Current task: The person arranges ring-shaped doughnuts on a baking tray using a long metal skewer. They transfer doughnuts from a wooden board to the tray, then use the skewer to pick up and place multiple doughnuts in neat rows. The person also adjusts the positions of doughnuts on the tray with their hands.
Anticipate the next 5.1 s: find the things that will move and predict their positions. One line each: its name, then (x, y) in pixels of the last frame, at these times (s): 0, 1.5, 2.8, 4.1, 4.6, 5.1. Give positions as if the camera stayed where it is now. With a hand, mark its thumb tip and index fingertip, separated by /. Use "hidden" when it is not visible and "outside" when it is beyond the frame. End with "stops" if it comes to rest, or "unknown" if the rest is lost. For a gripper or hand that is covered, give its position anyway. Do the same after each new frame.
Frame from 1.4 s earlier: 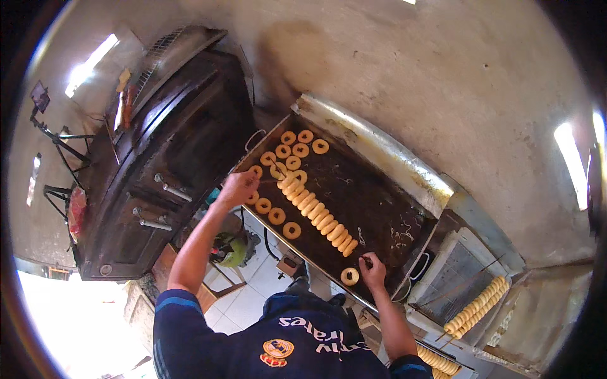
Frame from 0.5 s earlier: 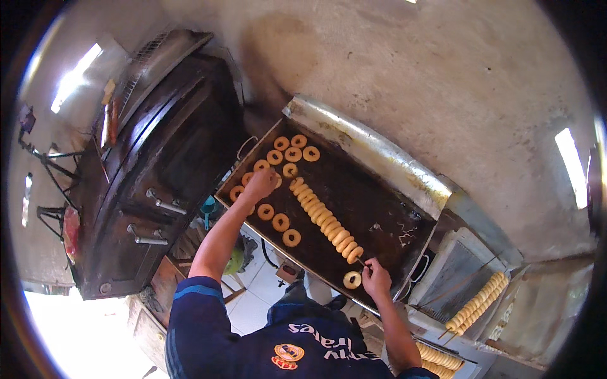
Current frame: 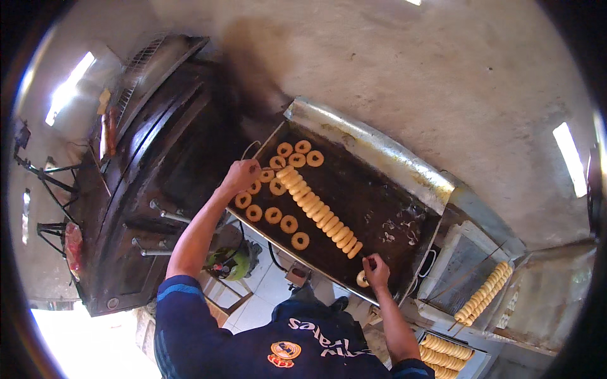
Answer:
long skewer loaded with fried doughnuts: (319, 212) (299, 201) (477, 287) stops
long skewer for fried doughnuts: hidden hidden hidden (418, 316) (394, 314) (393, 309)
short thin stick: (267, 170) (246, 145) (412, 265) hidden hidden hidden
left hand: (260, 170)/(258, 168) (236, 147)/(236, 146) (401, 267)/(400, 265) (358, 281)/(353, 279) (327, 259)/(324, 258) (311, 267)/(307, 264)
right hand: (364, 260)/(368, 258) (346, 258)/(350, 257) (445, 311)/(444, 315) (412, 317)/(421, 309) (423, 352)/(422, 338) (437, 337)/(432, 327)

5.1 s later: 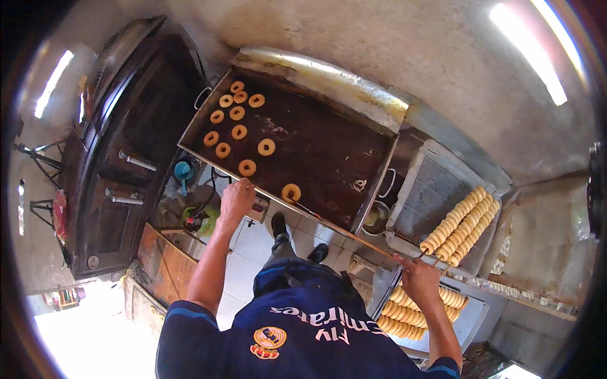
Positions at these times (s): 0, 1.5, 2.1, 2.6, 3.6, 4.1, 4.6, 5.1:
long skewer for fried doughnuts: (346, 232) (270, 147) (287, 180) (289, 184) (234, 159) (230, 150) (258, 151) (252, 137)
short thin stick: hidden hidden (227, 161) (209, 155) (182, 146) (176, 136) (192, 122) (209, 110)
left hand: (251, 186)/(249, 186) (218, 124)/(216, 125) (219, 163)/(218, 162) (219, 164)/(217, 166) (176, 150)/(177, 149) (168, 137)/(169, 139) (204, 129)/(203, 131) (201, 113)/(201, 114)
right hand: (407, 270)/(398, 257) (320, 179)/(314, 169) (349, 213)/(344, 204) (347, 208)/(341, 200) (292, 182)/(288, 176) (292, 182)/(288, 175) (297, 179)/(294, 170) (285, 175)/(284, 166)

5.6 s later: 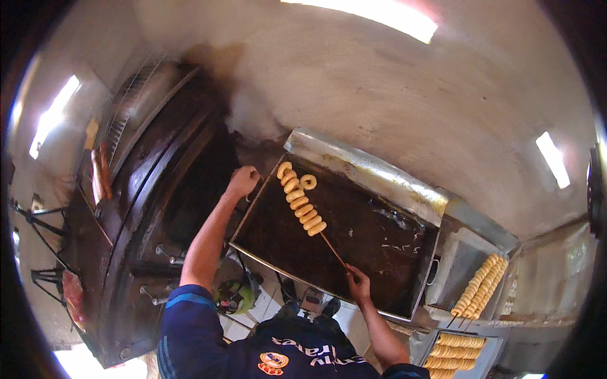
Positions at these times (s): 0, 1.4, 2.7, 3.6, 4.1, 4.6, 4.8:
long skewer for fried doughnuts: (310, 218) (328, 226) (307, 197) (446, 269) (486, 281) hidden hidden
short thin stick: (267, 176) (286, 196) (272, 151) (371, 229) (293, 320) (245, 363) (217, 364)
left hand: (256, 174)/(255, 175) (281, 197)/(278, 196) (266, 149)/(265, 150) (359, 241)/(359, 238) (310, 317)/(308, 315) (259, 368)/(257, 368) (228, 369)/(228, 370)
right hand: (349, 273)/(348, 265) (365, 267)/(363, 259) (342, 265)/(344, 259) (407, 309)/(407, 309) (439, 301)/(442, 301) (431, 308)/(438, 301) (382, 336)/(382, 329)

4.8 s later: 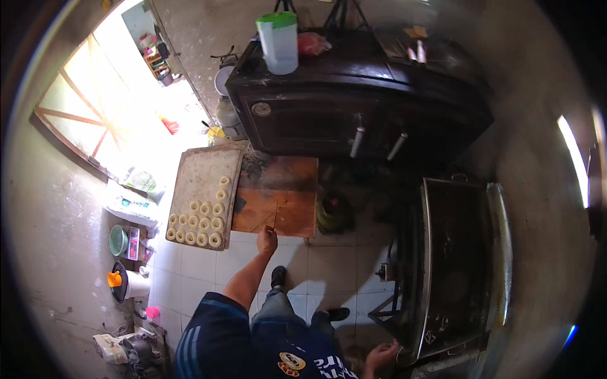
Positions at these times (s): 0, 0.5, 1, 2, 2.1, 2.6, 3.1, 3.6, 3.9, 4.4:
short thin stick: (275, 216) (279, 220) hidden hidden hidden hidden hidden (287, 202) stops
worn wooden dough board: (204, 197) (204, 197) (213, 197) (237, 228) (244, 227) (328, 255) (372, 252) (380, 249) (389, 250) (399, 241)
left hand: (275, 230)/(273, 230) (268, 229)/(263, 224) (170, 243)/(173, 245) (229, 293)/(236, 293) (224, 286)/(234, 288) (230, 214)/(253, 222) (300, 225)/(310, 228) (310, 224)/(313, 232) (320, 224)/(321, 233) (334, 225)/(332, 237)
right hand: (386, 348)/(396, 342) (299, 290)/(301, 287) (236, 274)/(238, 277) (274, 262)/(277, 261) (287, 257)/(294, 257) (400, 297)/(391, 289) (442, 286)/(448, 281) (447, 265)/(450, 257) (441, 257)/(444, 247) (433, 251)/(440, 237)

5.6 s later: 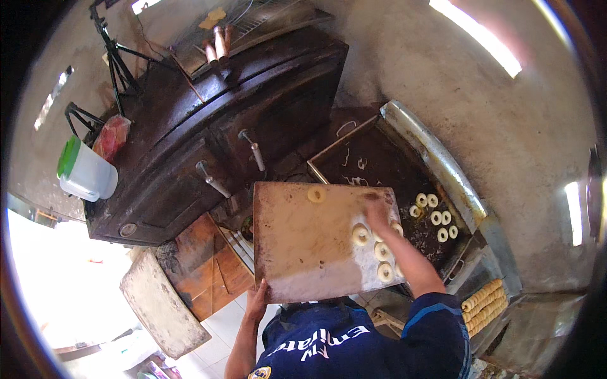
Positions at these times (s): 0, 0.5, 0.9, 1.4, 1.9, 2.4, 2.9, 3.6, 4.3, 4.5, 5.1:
worn wooden dough board: (325, 242) (313, 237) (315, 232) (314, 230) (318, 229) (303, 234) (289, 254) (161, 339) hidden hidden hidden
left hand: (263, 281)/(269, 280) (247, 278)/(255, 274) (240, 271)/(249, 268) (246, 271)/(251, 267) (255, 275)/(252, 267) (231, 272)/(237, 265) (243, 312)/(247, 306) (196, 374)/(196, 367) (261, 317)/(267, 316) (322, 329)/(323, 324) outside
right hand: (361, 206)/(360, 196) (392, 208)/(390, 202) (391, 230)/(387, 219) (379, 226)/(374, 215) (354, 233)/(350, 223) (386, 258)/(373, 254) (405, 224)/(400, 212) (285, 313)/(279, 303) (320, 356)/(325, 351) outside outside

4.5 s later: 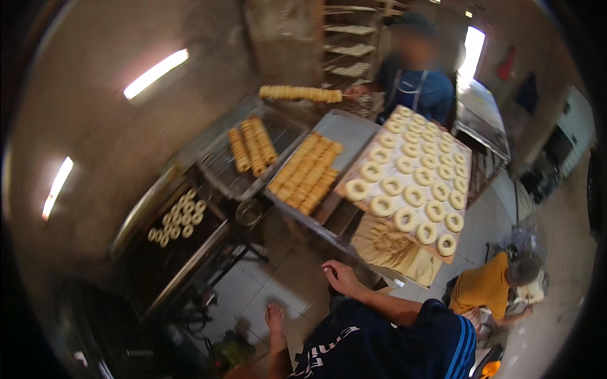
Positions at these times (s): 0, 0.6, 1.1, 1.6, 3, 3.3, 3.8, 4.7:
floured wooden board full of raw doughnuts: (413, 180) (417, 172) (395, 169) (212, 300) (176, 300) (179, 305) (182, 309) (175, 304)
left hand: (266, 307)/(268, 305) (335, 193)/(349, 191) (294, 264)/(311, 238) outside/(227, 365) outside/(230, 371) outside/(237, 370) outside/(243, 372) (229, 367)/(234, 350)
right hand: (320, 276)/(319, 272) (473, 218)/(457, 213) (433, 210)/(419, 204) (285, 291)/(278, 298) (177, 266)/(167, 271) (173, 255)/(163, 255) (166, 248)/(160, 248) (184, 314)/(165, 322)

